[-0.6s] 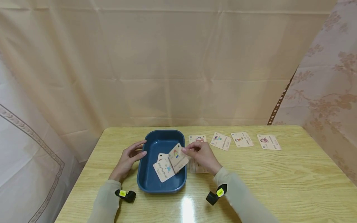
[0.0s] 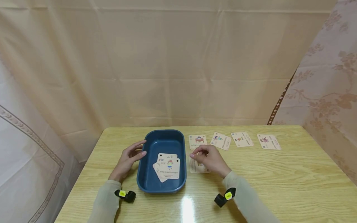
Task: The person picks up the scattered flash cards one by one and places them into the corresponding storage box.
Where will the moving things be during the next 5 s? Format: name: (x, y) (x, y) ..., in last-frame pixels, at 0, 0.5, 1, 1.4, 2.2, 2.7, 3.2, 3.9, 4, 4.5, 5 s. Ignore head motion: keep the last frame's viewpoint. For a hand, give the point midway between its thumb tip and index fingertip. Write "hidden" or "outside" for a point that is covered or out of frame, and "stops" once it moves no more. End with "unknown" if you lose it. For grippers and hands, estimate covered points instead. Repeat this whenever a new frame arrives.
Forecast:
right hand: (192, 156) (202, 159) (203, 162) (203, 162) (203, 163) (203, 163) (204, 163) (206, 164) (206, 164) (205, 163) (208, 159)

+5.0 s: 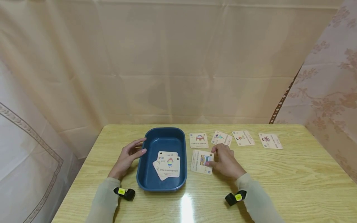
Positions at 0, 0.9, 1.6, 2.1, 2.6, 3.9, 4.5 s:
flash card with blue and brown furniture picture: (202, 162) (207, 164) (203, 148) (185, 152) (179, 157) (169, 173) (169, 173)
right hand: (209, 158) (216, 160) (215, 152) (199, 156) (194, 160) (192, 162) (203, 155)

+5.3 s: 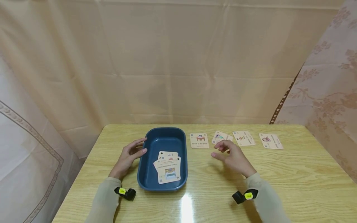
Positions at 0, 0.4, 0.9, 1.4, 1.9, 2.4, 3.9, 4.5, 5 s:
right hand: (214, 151) (230, 149) (256, 147) (272, 143) (272, 141) (271, 141) (272, 141) (274, 143) (276, 142)

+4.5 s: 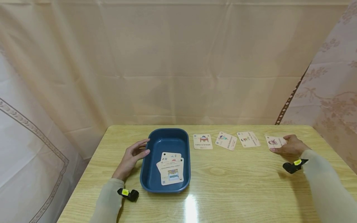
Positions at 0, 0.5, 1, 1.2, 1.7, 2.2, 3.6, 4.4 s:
flash card with girl in pink playing violin: (276, 143) (278, 144) (278, 148) (279, 149) (277, 148) (274, 148) (219, 142) (192, 151)
right hand: (280, 144) (282, 144) (284, 146) (286, 144) (286, 145) (286, 147) (233, 143) (209, 151)

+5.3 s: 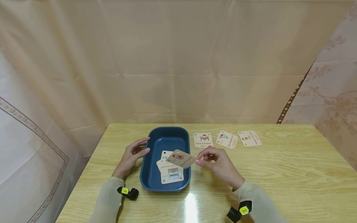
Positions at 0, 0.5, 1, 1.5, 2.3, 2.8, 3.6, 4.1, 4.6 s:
flash card with girl in pink playing violin: (181, 159) (170, 167) stops
right hand: (197, 160) (196, 161) (202, 156) (223, 145) (252, 143) (254, 143) (255, 145) (256, 147) (261, 146)

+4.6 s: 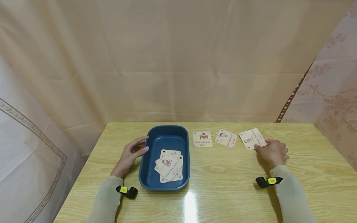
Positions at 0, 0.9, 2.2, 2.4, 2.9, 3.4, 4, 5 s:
flash card with child sweeping the floor: (253, 139) (250, 136) (223, 130) (213, 134) (195, 143) (186, 151) (174, 165) (174, 165)
right hand: (261, 144) (260, 142) (235, 137) (224, 141) (208, 149) (200, 156) (198, 157) (209, 147)

